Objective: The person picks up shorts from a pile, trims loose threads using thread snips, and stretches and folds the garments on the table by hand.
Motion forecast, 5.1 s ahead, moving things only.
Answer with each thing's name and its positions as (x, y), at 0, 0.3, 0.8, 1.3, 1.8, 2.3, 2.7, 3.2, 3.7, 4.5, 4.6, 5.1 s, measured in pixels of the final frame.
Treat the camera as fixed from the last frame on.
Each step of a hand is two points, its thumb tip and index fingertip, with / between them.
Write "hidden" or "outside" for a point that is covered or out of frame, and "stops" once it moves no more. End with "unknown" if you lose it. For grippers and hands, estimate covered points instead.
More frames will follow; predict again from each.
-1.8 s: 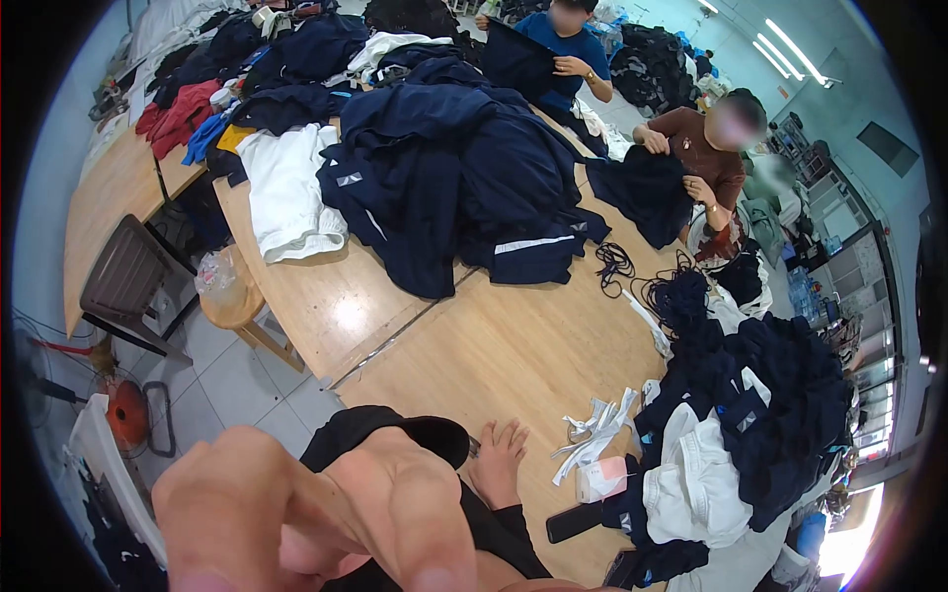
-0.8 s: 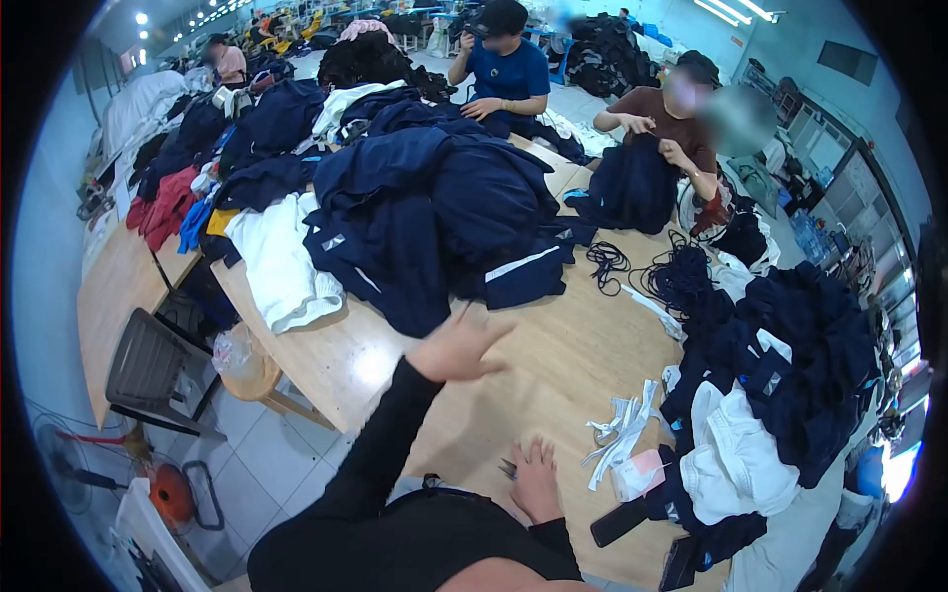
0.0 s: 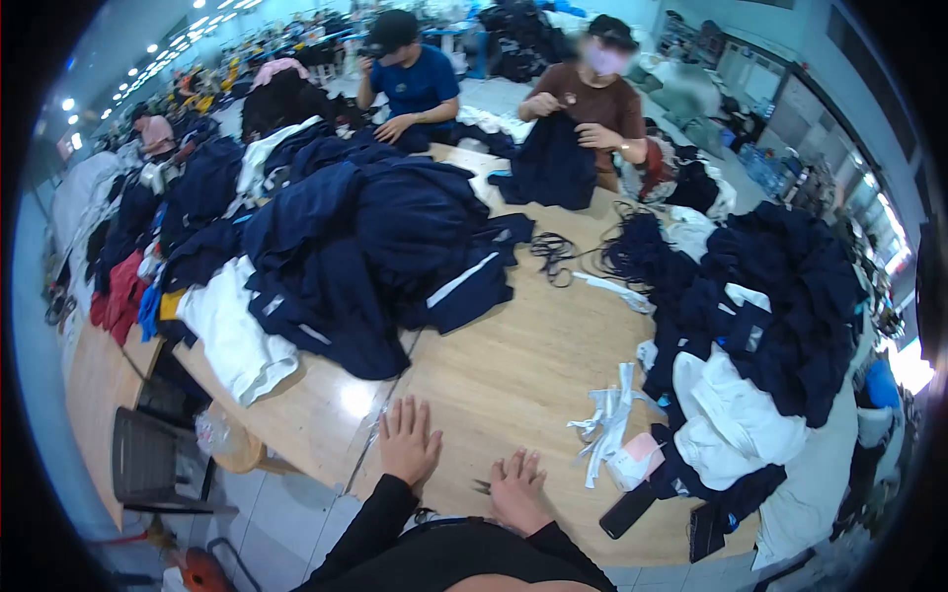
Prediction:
blue thread snips: (489, 488) (487, 490) (495, 486) (495, 491) (522, 463) (533, 436) (542, 441) stops
left hand: (438, 434)/(423, 404) (440, 438)/(426, 407) (431, 403)/(406, 313) (379, 580)/(422, 585) outside outside outside/(385, 586) (355, 567)/(398, 547) (376, 576)/(429, 557) (377, 582)/(420, 565) stops
right hand: (497, 494)/(502, 460) (498, 499)/(503, 464) (497, 501)/(500, 464) (497, 495)/(503, 461) (514, 470)/(517, 461) (526, 462)/(533, 433) outside outside outside outside outside outside

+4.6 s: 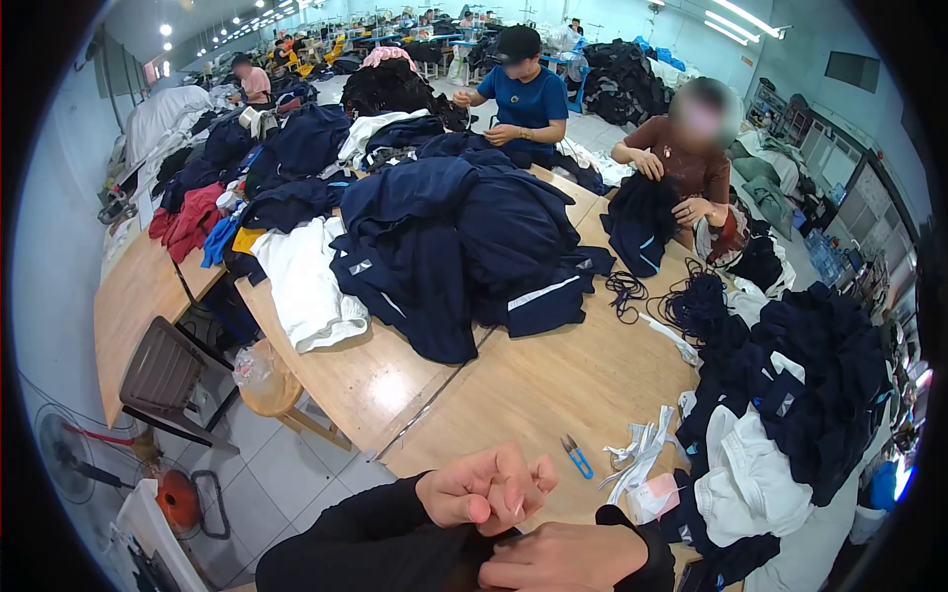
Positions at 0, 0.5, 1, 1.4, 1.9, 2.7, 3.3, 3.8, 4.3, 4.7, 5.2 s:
left hand: (469, 513)/(505, 506) (477, 510)/(513, 503) (483, 521)/(505, 512) (521, 578)/(548, 577) outside outside outside outside outside (526, 453)/(520, 447) (483, 431)/(480, 409)
right hand: outside/(473, 581) outside/(457, 591) outside/(473, 588) outside outside outside outside outside/(623, 590) outside/(611, 582) outside outside

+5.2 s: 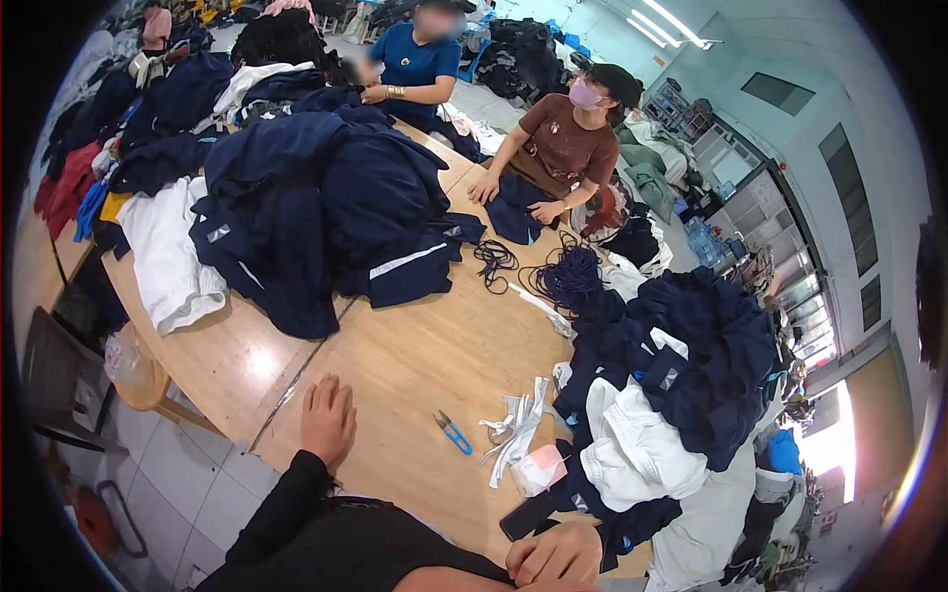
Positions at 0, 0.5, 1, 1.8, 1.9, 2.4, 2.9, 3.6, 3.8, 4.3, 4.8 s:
blue thread snips: (453, 434) (453, 434) (453, 434) (453, 434) (453, 434) (445, 431) (484, 455) (493, 486) (495, 521) (467, 494) (456, 541)
navy shorts with white stripe: (270, 258) (270, 258) (270, 258) (270, 258) (270, 258) (273, 272) (367, 423) (410, 438) (408, 435) (417, 440) (438, 458)
left hand: (352, 412)/(346, 388) (352, 409)/(348, 384) (354, 407)/(349, 381) (354, 407)/(352, 379) (352, 409)/(349, 380) (326, 344)/(320, 343) (314, 367)/(328, 391) (335, 409)/(337, 402) (349, 420)/(350, 413) (388, 455)/(394, 456) (399, 433)/(410, 435)
right hand: outside (574, 556)/(503, 534) (458, 566)/(322, 531) (391, 405)/(388, 410) (436, 441)/(430, 446) (436, 458)/(444, 439) (477, 467)/(489, 458) (495, 481)/(502, 475) (496, 505)/(494, 506) (456, 483)/(464, 481) (454, 514)/(457, 517)

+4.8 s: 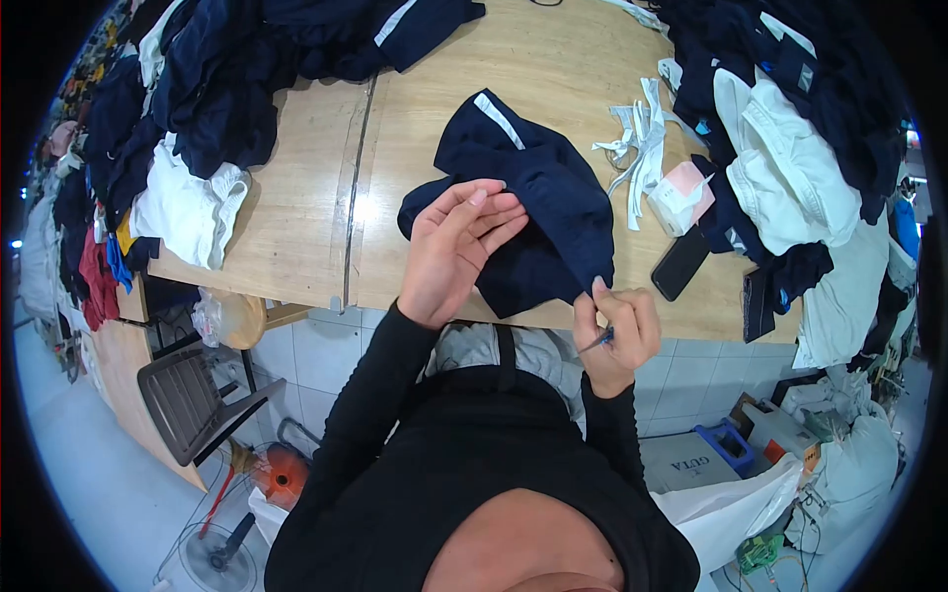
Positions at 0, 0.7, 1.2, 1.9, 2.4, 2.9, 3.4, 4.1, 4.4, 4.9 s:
blue thread snips: (601, 337) (614, 252) (620, 244) (620, 244) (620, 244) (620, 244) (620, 244) (620, 244) (624, 239) (633, 239)
navy shorts with white stripe: (518, 207) (501, 204) (497, 201) (493, 287) (487, 305) (440, 292) (476, 298) (480, 263) (495, 262) (501, 258)
left hand: (473, 193)/(491, 190) (513, 279)/(472, 183) (528, 279)/(497, 190) (475, 403)/(490, 381) (388, 406)/(398, 372) (325, 353)/(324, 321) (413, 371)/(425, 334) (491, 289)/(506, 265) (489, 270)/(486, 265) (467, 260)/(454, 259)
right hand: (591, 288)/(596, 295) (607, 259)/(622, 240) (542, 272)/(550, 265) (512, 279)/(473, 253) (522, 233)/(517, 225) (628, 250)/(622, 220) (494, 308)/(496, 304) (515, 279)/(522, 276) (614, 238)/(619, 231) (644, 253)/(643, 240)

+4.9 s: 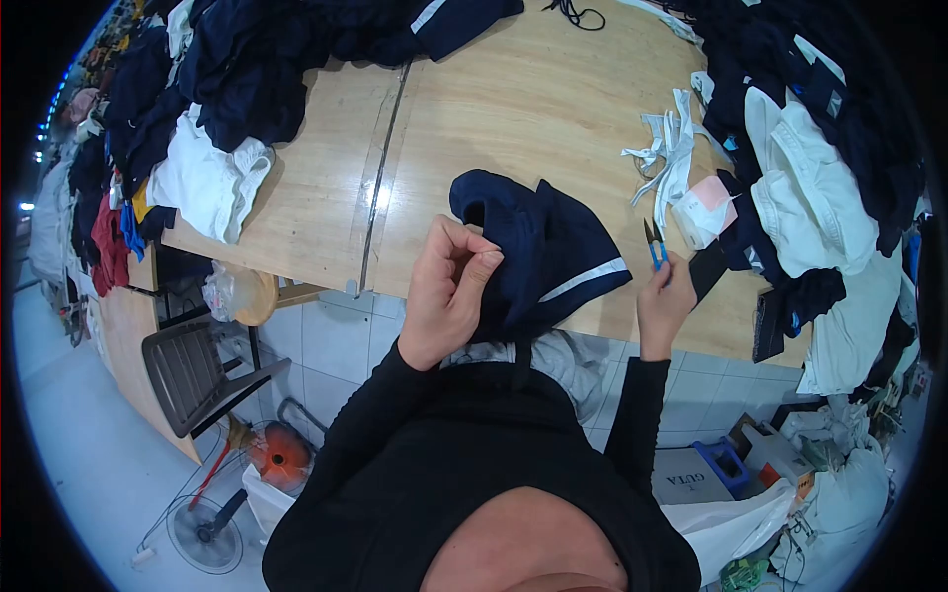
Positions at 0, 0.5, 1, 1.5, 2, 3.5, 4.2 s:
blue thread snips: (656, 249) (574, 287) (567, 292) (564, 291) (643, 238) (636, 207) (636, 207)
navy shorts with white stripe: (533, 255) (533, 244) (536, 245) (535, 246) (528, 254) (500, 242) (505, 245)
left hand: (495, 253)/(483, 251) (510, 263)/(497, 260) (520, 277)/(509, 273) (521, 278)/(510, 276) (489, 203)/(490, 203) (358, 140)/(279, 106) (539, 73)/outside
right hand: (665, 263)/(665, 251) (554, 294)/(585, 269) (554, 301)/(582, 281) (552, 297)/(578, 278) (631, 237)/(648, 227) (546, 238)/(551, 212) (548, 235)/(552, 210)

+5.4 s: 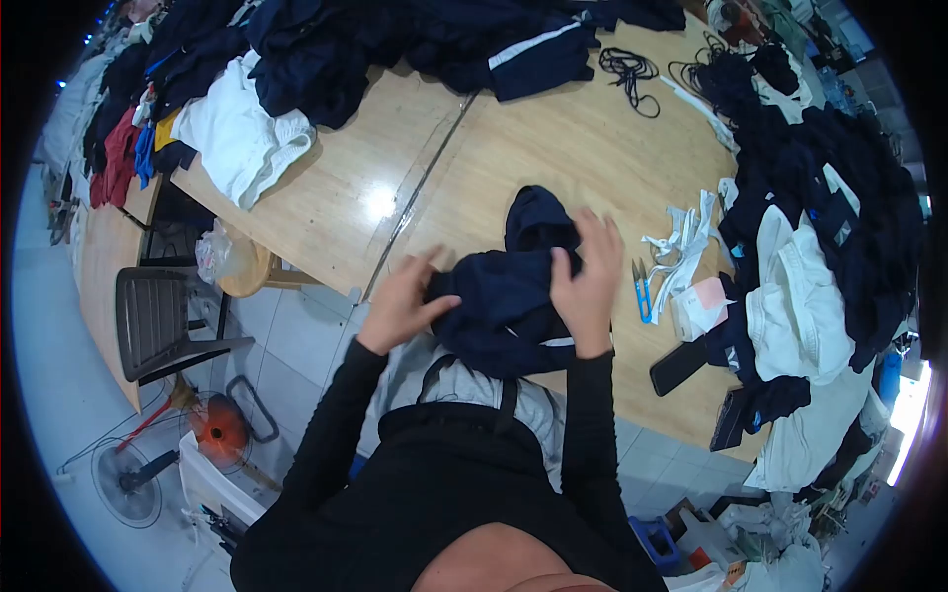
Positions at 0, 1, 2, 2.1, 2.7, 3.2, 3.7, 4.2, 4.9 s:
blue thread snips: (641, 292) (641, 292) (641, 292) (641, 292) (641, 292) (641, 292) (641, 292) (640, 291) (567, 338)
navy shorts with white stripe: (511, 296) (526, 199) (534, 205) (532, 206) (537, 218) (542, 217) stops
left hand: (453, 298)/(444, 260) (443, 253)/(418, 219) (520, 262)/(538, 275) (517, 255)/(536, 264) (487, 303)/(532, 281) (506, 313)/(535, 289) (543, 341)/(543, 306) (519, 295)/(518, 300) (522, 301)/(518, 303)
right hand: (566, 249)/(581, 211) (576, 306)/(597, 284) (605, 319)/(610, 305) (601, 324)/(605, 308) (582, 303)/(584, 304) (578, 316)/(582, 308) (557, 335)/(562, 335) (631, 301)/(648, 287) (552, 337)/(575, 323)

